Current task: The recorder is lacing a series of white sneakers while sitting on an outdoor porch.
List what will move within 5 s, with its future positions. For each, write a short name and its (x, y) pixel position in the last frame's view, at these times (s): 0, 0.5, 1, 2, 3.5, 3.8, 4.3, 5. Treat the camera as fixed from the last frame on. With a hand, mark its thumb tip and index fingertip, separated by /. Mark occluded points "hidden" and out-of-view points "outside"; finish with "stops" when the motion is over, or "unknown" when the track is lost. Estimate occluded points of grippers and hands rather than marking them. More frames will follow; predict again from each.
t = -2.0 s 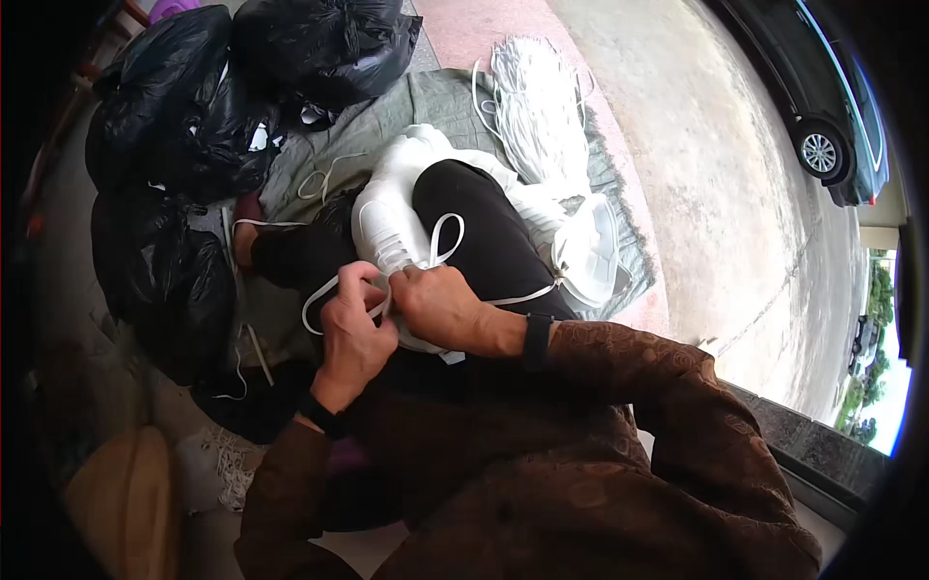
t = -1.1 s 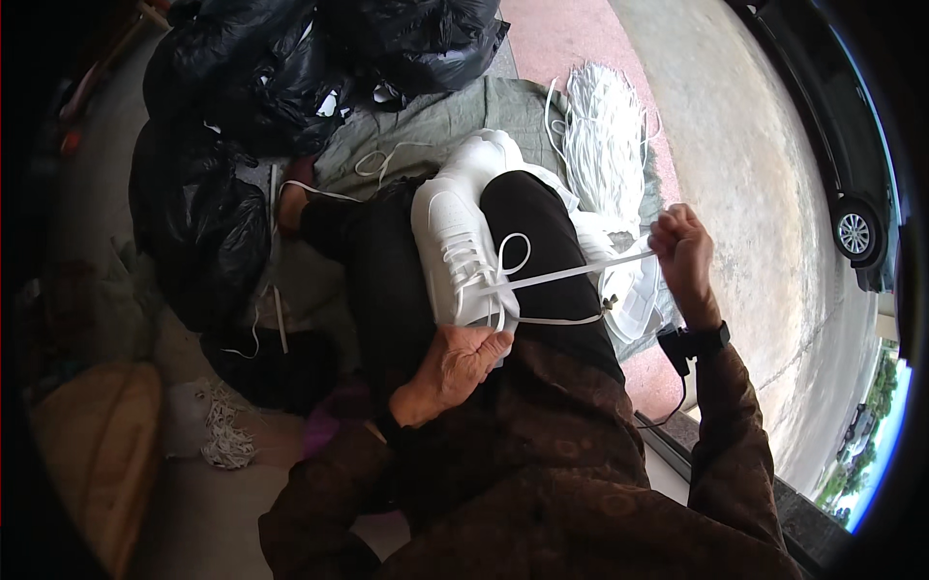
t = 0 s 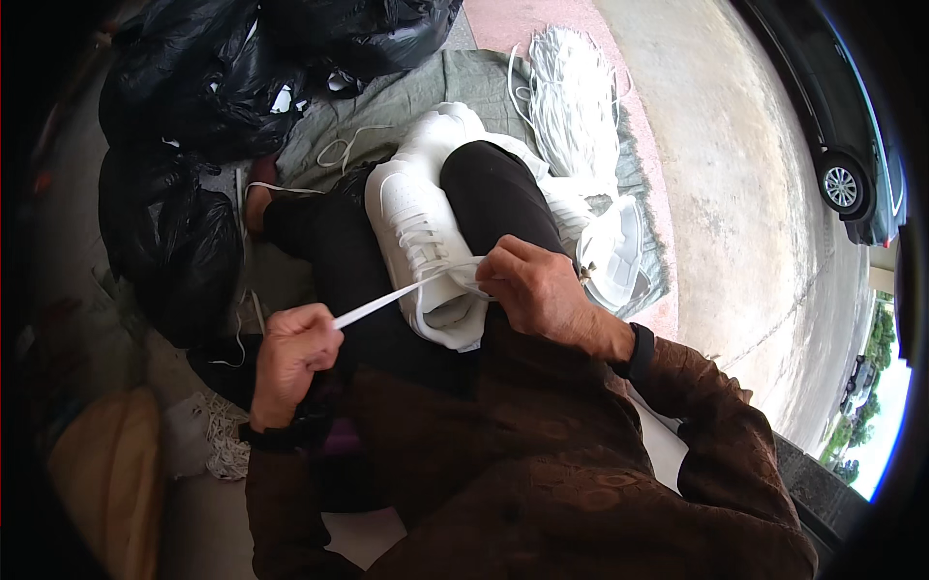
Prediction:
white sneaker upper: (425, 254) (422, 255) (420, 259) (417, 245) (432, 235) (420, 239) (417, 255) (425, 249)
white shoelace: (424, 280) (397, 285) (407, 286) (410, 248) (432, 254) (417, 259) (429, 381) (437, 301)
left hand: (329, 315)/(321, 348) (246, 286)/(254, 291) (399, 300)/(385, 292) (419, 292)/(422, 268) (430, 299)/(430, 299) (422, 292)/(424, 296) (462, 377)/(453, 375) (428, 337)/(435, 342)
right hand: (488, 284)/(493, 277) (483, 288)/(467, 272) (464, 279)/(465, 273) (461, 287)/(458, 272) (458, 304)/(469, 295) (430, 317)/(442, 301) (601, 575)/(581, 543) (489, 357)/(498, 345)

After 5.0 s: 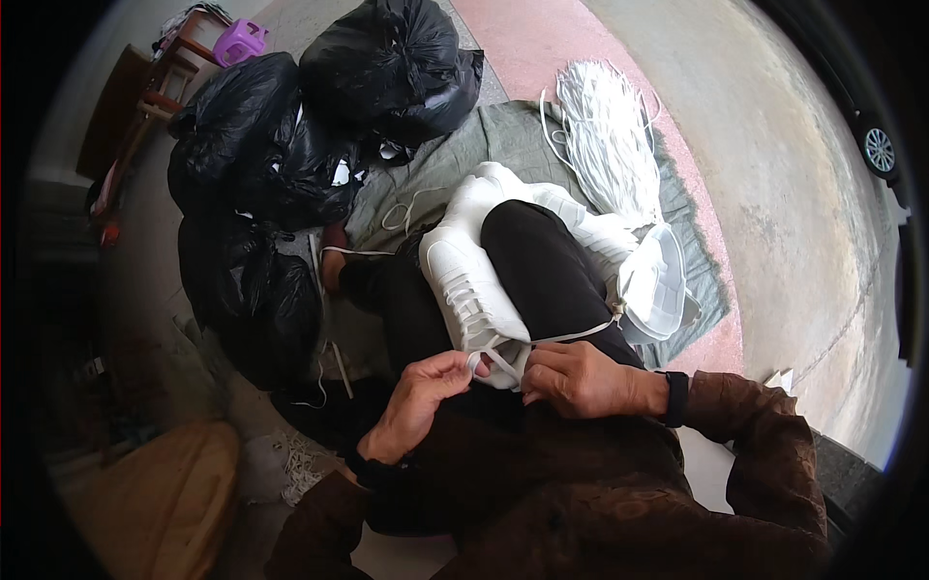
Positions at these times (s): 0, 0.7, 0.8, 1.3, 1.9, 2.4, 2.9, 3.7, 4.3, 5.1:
white shoelace: (483, 345) (471, 307) (471, 307) (471, 307) (471, 307) (471, 307) hidden hidden hidden hidden
white sneaker upper: (652, 286) (652, 286) (652, 286) (652, 286) (669, 284) (573, 289) (482, 344) (483, 291) (480, 302) (509, 321)
left hand: (475, 375)/(483, 380) (398, 332)/(380, 313) (386, 343)/(371, 325) (536, 382)/(522, 357) (528, 391)/(524, 383) (585, 432)/(554, 353) (462, 373)/(460, 358) (485, 362)/(470, 347) (486, 367)/(479, 338) (491, 402)/(470, 361)
right hand: (528, 392)/(534, 381) (595, 304)/(620, 277) (655, 311)/(682, 297) (611, 288)/(627, 270) (651, 312)/(641, 317) (618, 368)/(640, 319) (556, 410)/(534, 398) (515, 372)/(504, 362) (519, 385)/(507, 373) (492, 240)/(515, 233)

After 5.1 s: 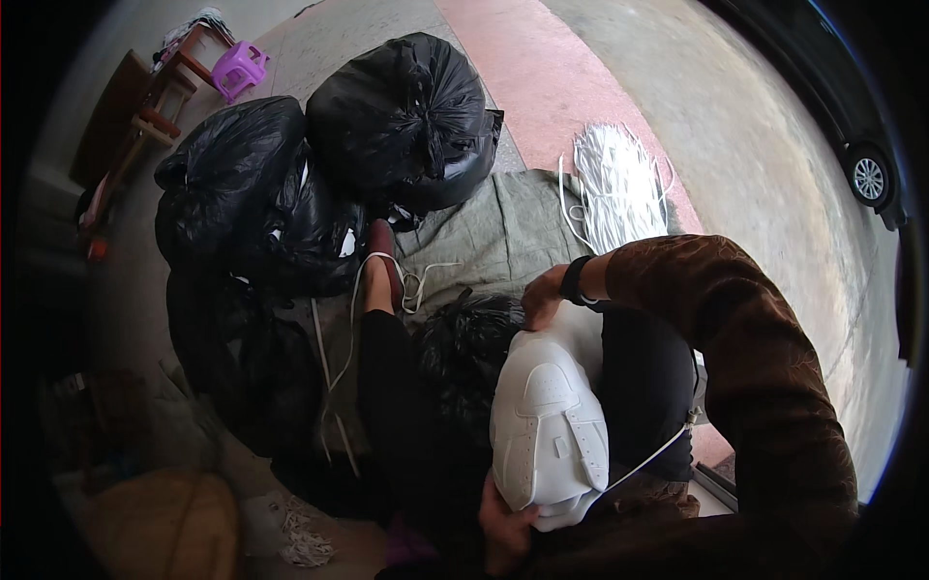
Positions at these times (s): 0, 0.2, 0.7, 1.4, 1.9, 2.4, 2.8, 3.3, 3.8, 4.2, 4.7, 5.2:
white sneaker upper: (549, 428) (539, 416) (490, 425) (493, 421) (494, 419) (527, 407) (526, 403) (538, 425) stops
white shoelace: hidden hidden hidden hidden (648, 296) (609, 314) (592, 327) (565, 488) (509, 438) (516, 371) (551, 348) (568, 337)
left hand: (533, 504)/(505, 461) (519, 488)/(505, 448) (459, 481)/(472, 461) unknown
right hand: (521, 331)/(540, 319) (531, 321)/(545, 309) (642, 290)/(641, 290) (637, 305)/(639, 297) (644, 296)/(648, 297) (560, 447)/(573, 406) (555, 439)/(570, 402) (628, 454)/(633, 448) (669, 370)/(672, 366) (727, 276)/(734, 299) (565, 420)/(570, 429) (559, 413)/(567, 419)

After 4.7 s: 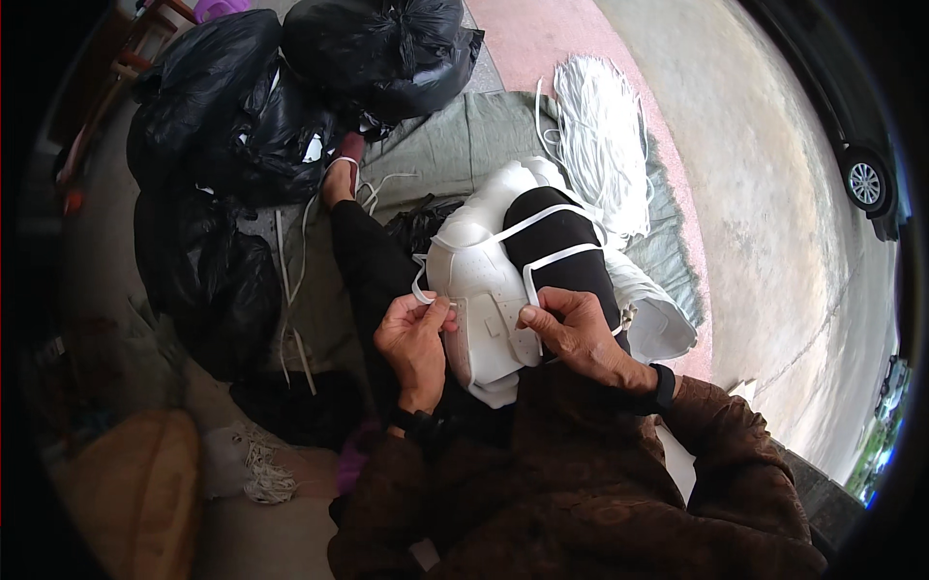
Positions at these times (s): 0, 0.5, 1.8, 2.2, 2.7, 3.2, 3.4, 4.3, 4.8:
white sneaker upper: (483, 322) (487, 319) (486, 311) (484, 311) (483, 309) (489, 299) (485, 301) (475, 305) (477, 321)
white shoelace: (505, 235) (524, 225) (519, 223) (512, 226) (535, 213) (545, 202) (539, 206) (507, 223) (523, 235)
left hand: (442, 299)/(437, 295) (458, 300)/(436, 276) (466, 327)/(443, 275) (452, 318)/(432, 264) (474, 320)/(440, 281) (473, 296)/(447, 260) (467, 310)/(444, 278) (466, 315)/(450, 279) (510, 362)/(499, 347)
right hand: (519, 315)/(525, 329) (512, 305)/(521, 316) (516, 281)/(515, 269) (503, 294)/(512, 249) (484, 313)/(484, 222) (490, 299)/(501, 211) (488, 301)/(489, 219) (472, 305)/(472, 271) (519, 391)/(515, 365)

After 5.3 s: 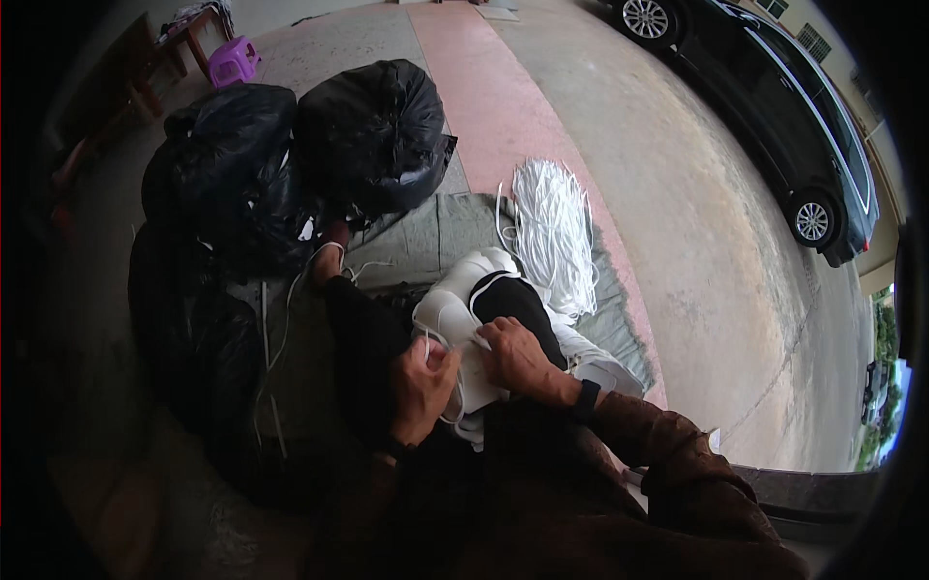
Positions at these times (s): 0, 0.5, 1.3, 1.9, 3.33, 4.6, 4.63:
white sneaker upper: (459, 360) (454, 360) (456, 364) (455, 364) (485, 365) (448, 369) (447, 366)
white shoelace: (482, 287) (472, 315) (468, 320) (472, 404) (616, 260) (439, 369) (440, 367)
left hand: (461, 355)/(447, 360) (474, 367)/(465, 358) (472, 361)/(464, 365) (406, 373)/(422, 393) (467, 354)/(469, 344) (405, 369)/(396, 382) (397, 370)/(388, 384)
right hand: (483, 356)/(481, 336) (482, 367)/(483, 358) (477, 368)/(481, 361) (472, 467)/(472, 458) (801, 38)/(810, 46) (462, 340)/(474, 340) (465, 335)/(477, 335)

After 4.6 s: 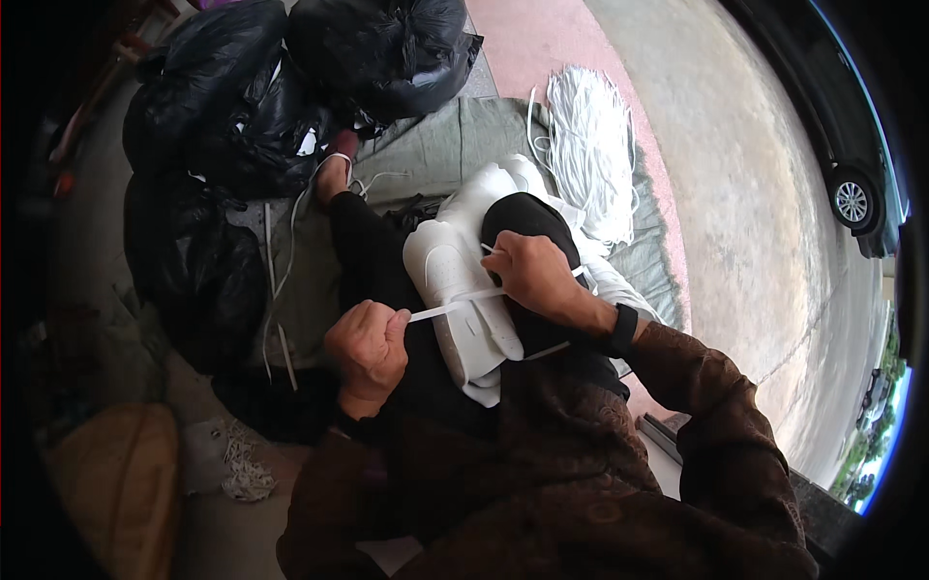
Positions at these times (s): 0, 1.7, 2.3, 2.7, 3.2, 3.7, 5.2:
white shoelace: (456, 303) (468, 298) (466, 295) (461, 282) (453, 288) (441, 291) (536, 277)
left hand: (403, 309)/(392, 327) (448, 312)/(431, 302) (469, 339)/(439, 297) (435, 317)/(421, 274) (437, 321)/(418, 284) (444, 312)/(422, 284) (470, 325)/(449, 277)
right hand: (488, 263)/(502, 262) (496, 304)/(501, 296) (489, 315)/(494, 275) (505, 298)/(499, 278) (497, 297)/(489, 284) (460, 309)/(459, 290) (725, 202)/(725, 219)

